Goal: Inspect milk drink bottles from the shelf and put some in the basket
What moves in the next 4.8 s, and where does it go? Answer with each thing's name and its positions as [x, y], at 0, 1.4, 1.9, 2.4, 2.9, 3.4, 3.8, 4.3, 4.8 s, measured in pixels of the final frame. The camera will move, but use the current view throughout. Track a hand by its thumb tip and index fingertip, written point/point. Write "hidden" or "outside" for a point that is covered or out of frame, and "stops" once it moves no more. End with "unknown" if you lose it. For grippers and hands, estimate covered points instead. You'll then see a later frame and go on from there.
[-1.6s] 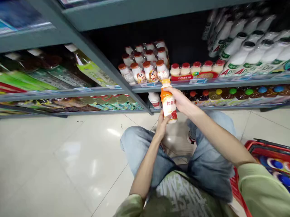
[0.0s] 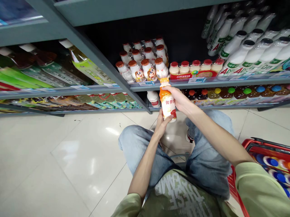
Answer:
orange-capped milk drink bottle: [168, 101] [170, 107] [169, 107] [169, 107] [169, 105] [170, 107] [171, 106] [168, 108] [170, 113]
left hand: [173, 115]/[169, 108] [169, 117]/[176, 114] [168, 115]/[176, 115] [168, 115]/[176, 115] [173, 113]/[169, 109] [172, 116]/[172, 112] [173, 115]/[173, 110] [176, 116]/[170, 111] [172, 123]/[177, 116]
right hand: [161, 88]/[163, 91] [163, 88]/[166, 89] [163, 89]/[166, 88] [162, 89]/[166, 88] [163, 87]/[168, 86] [161, 88]/[164, 86] [162, 87]/[166, 85] [157, 91]/[162, 89] [158, 90]/[162, 89]

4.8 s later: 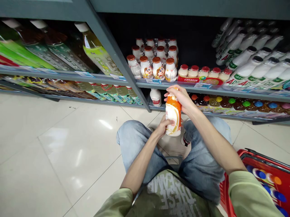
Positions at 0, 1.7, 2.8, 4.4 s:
orange-capped milk drink bottle: [173, 113] [172, 114] [173, 118] [173, 126]
left hand: [174, 123]/[179, 117] [164, 107]/[177, 111] [166, 110]/[179, 115] unknown
right hand: [166, 89]/[169, 89] [167, 88]/[168, 89] [166, 93]/[166, 92] [165, 89]/[167, 96]

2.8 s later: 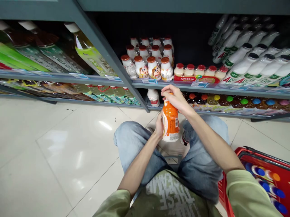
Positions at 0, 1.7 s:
orange-capped milk drink bottle: [170, 119] [170, 126]

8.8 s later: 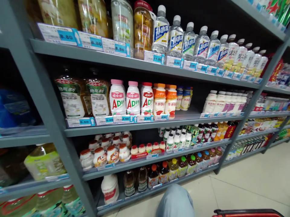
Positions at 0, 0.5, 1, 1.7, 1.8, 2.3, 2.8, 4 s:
blue-capped milk drink bottle: hidden hidden outside [207, 190] [190, 189] [124, 205] [134, 206] [134, 203]

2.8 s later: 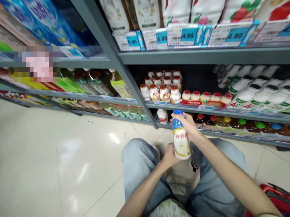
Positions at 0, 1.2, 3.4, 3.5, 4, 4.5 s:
left hand: [187, 155]/[183, 154] [183, 152]/[182, 153] [187, 155]/[182, 153] [187, 155]/[182, 153] [186, 152]/[180, 137] [181, 150]/[176, 129]
right hand: [171, 116]/[174, 115] [180, 106]/[175, 115] [171, 117]/[175, 114] [171, 117]/[175, 114] [173, 114]/[178, 112] [178, 110]/[184, 112]

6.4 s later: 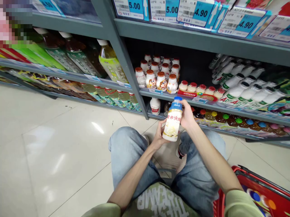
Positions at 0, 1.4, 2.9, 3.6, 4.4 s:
left hand: [174, 142]/[167, 120] [177, 132]/[169, 118] [168, 133]/[179, 136] [172, 131]/[170, 130] [174, 132]/[167, 124]
right hand: [179, 100]/[179, 103] [181, 99]/[182, 100] [179, 98]/[176, 99] [173, 100]/[177, 98] [185, 96]/[187, 101]

